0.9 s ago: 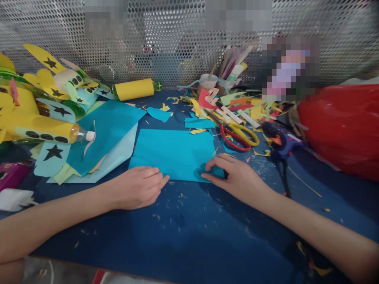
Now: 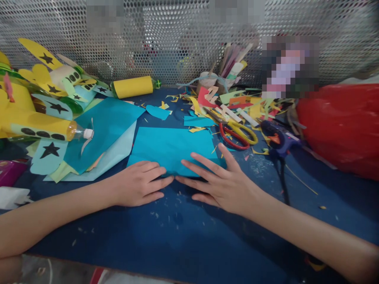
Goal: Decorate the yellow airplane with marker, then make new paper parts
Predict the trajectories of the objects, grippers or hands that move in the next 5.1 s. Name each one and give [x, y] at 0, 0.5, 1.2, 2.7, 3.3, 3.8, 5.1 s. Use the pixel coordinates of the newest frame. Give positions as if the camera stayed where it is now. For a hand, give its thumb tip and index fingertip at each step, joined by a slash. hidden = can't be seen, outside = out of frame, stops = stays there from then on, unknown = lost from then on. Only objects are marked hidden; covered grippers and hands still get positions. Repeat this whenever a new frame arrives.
turquoise paper sheet with glued strip: [175, 152] [175, 152] [175, 152] [175, 152] [175, 152] [172, 155] [186, 145]
left hand: [163, 193]/[172, 179] [163, 193]/[174, 178] [162, 193]/[174, 177] [127, 173]/[120, 181] [128, 171]/[123, 180] [160, 133]/[163, 135] unknown
right hand: [192, 196]/[176, 181] [193, 195]/[183, 182] [221, 187]/[223, 190] [215, 186]/[212, 190] [231, 167]/[242, 182] [185, 177]/[182, 168] [226, 116]/[223, 117]

